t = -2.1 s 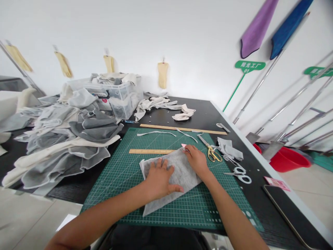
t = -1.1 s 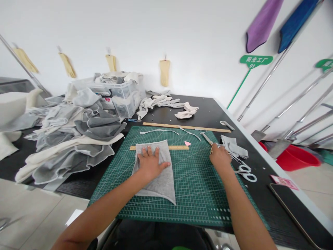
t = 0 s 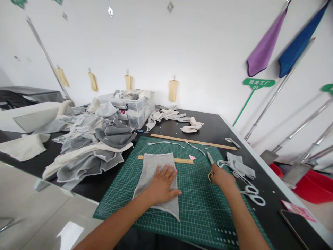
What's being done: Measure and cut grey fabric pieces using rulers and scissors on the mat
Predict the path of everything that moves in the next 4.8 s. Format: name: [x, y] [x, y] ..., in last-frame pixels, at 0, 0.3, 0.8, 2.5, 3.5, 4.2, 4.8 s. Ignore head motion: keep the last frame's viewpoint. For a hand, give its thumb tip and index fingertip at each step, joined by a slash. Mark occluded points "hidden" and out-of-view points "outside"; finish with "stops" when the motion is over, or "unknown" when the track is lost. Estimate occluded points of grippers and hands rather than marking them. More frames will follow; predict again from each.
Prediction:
light grey fabric piece: [158, 182] [157, 182] [154, 188] stops
gold-handled tailor's scissors: [213, 166] [213, 168] [211, 222] outside outside outside outside
left hand: [180, 192]/[178, 172] [183, 200]/[177, 173] [180, 241]/[176, 200] [177, 218]/[180, 204] [178, 224]/[180, 203] [178, 231]/[179, 203] outside/[181, 206]
right hand: [215, 173]/[213, 171] [215, 176]/[212, 176] [214, 249]/[208, 244] outside outside outside outside

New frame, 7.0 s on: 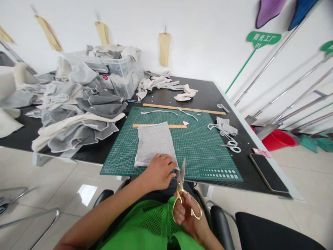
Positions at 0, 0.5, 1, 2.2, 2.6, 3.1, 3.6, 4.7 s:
gold-handled tailor's scissors: [181, 190] [186, 196] [182, 196] [182, 191] [179, 184] [179, 186] [180, 184] [179, 188]
left hand: [175, 174]/[177, 167] [178, 175]/[175, 169] [176, 168]/[173, 168] [172, 168]/[173, 167] stops
right hand: [187, 194]/[178, 198] [194, 198]/[182, 204] [188, 203]/[177, 204] [191, 191]/[178, 200] [187, 184]/[175, 191] [187, 185]/[176, 193] [186, 184]/[176, 193] [186, 188]/[175, 195]

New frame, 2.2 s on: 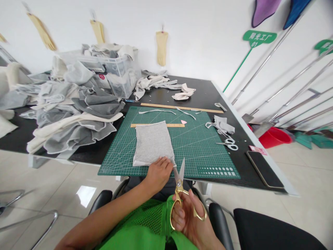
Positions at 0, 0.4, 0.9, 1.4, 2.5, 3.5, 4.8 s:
gold-handled tailor's scissors: [180, 190] [177, 183] [178, 185] [179, 182] [178, 186] [178, 187] [180, 188]
left hand: [170, 167]/[172, 166] [170, 169]/[172, 167] [170, 169]/[172, 168] [170, 169]/[173, 167] [171, 167]/[173, 165] [171, 168]/[173, 167] [178, 165]/[172, 167]
right hand: [189, 189]/[176, 198] [185, 183]/[173, 189] [185, 183]/[174, 191] [185, 183]/[174, 191] [184, 186]/[174, 194] [184, 189]/[174, 196] [187, 188]/[175, 195]

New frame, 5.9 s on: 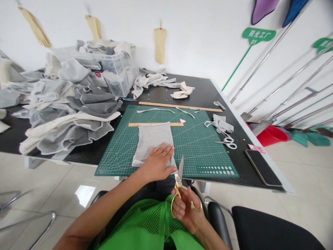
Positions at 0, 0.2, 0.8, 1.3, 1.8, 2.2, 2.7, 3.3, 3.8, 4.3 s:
right hand: [186, 186]/[175, 192] [185, 186]/[174, 191] [184, 184]/[173, 190] [190, 183]/[176, 191] [192, 187]/[176, 194] [190, 187]/[176, 194] [191, 189]/[176, 195] [191, 190]/[175, 196] [187, 193]/[173, 197] [188, 183]/[175, 191]

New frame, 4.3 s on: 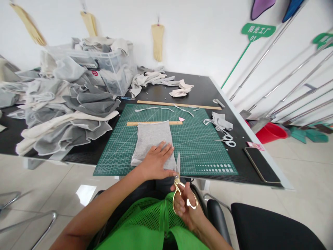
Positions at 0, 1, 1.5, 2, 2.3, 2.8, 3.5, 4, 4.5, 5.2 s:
right hand: [187, 181]/[174, 189] [190, 182]/[175, 189] [186, 184]/[174, 191] [185, 191]/[173, 198] [186, 191]/[174, 198] [185, 189]/[173, 196] [183, 178]/[172, 184] [189, 186]/[175, 191] [190, 188]/[175, 192] [187, 190]/[173, 195]

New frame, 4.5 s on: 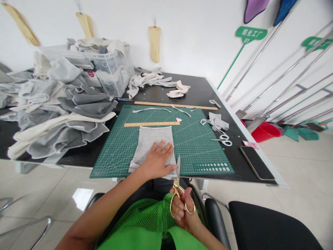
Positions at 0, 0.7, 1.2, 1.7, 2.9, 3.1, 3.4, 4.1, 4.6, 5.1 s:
light grey fabric piece: [154, 151] [154, 151] [153, 153] [153, 155] [154, 154] [153, 154] [154, 155] [154, 159] stops
gold-handled tailor's scissors: [176, 185] [176, 186] [178, 190] [177, 187] [176, 183] [177, 183] [177, 183] [176, 184] [178, 199] [179, 194]
right hand: [188, 188]/[173, 192] [184, 190]/[171, 195] [187, 194]/[175, 203] [185, 188]/[174, 196] [187, 184]/[172, 190] [186, 183]/[171, 190] [184, 183]/[171, 191] [183, 185]/[172, 192] [188, 201]/[174, 211] [189, 197]/[178, 208]

